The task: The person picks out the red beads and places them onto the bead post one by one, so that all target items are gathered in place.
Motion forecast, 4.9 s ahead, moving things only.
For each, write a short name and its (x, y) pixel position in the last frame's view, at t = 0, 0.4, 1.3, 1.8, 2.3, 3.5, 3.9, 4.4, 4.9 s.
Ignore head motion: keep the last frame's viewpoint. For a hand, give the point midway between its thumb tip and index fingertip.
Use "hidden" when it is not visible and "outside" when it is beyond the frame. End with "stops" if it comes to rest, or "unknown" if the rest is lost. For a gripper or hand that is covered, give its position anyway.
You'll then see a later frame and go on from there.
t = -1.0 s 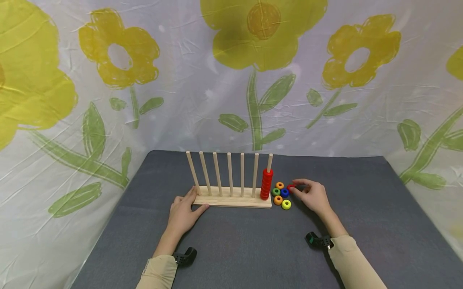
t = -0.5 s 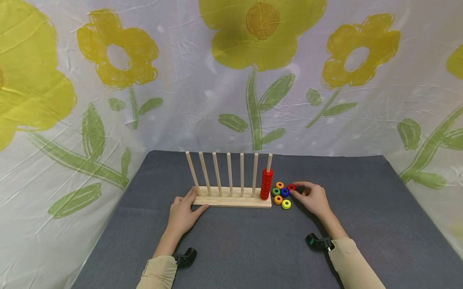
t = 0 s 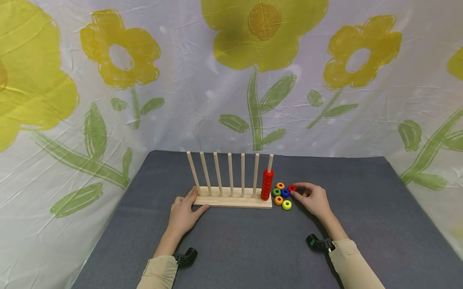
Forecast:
red ring bead: (292, 189) (292, 188) (290, 182) (288, 177) (285, 173) (283, 167) (282, 163) (279, 156) hidden
right hand: (285, 188) (285, 188) (283, 182) (282, 177) (279, 173) (277, 167) (276, 163) (274, 158) unknown

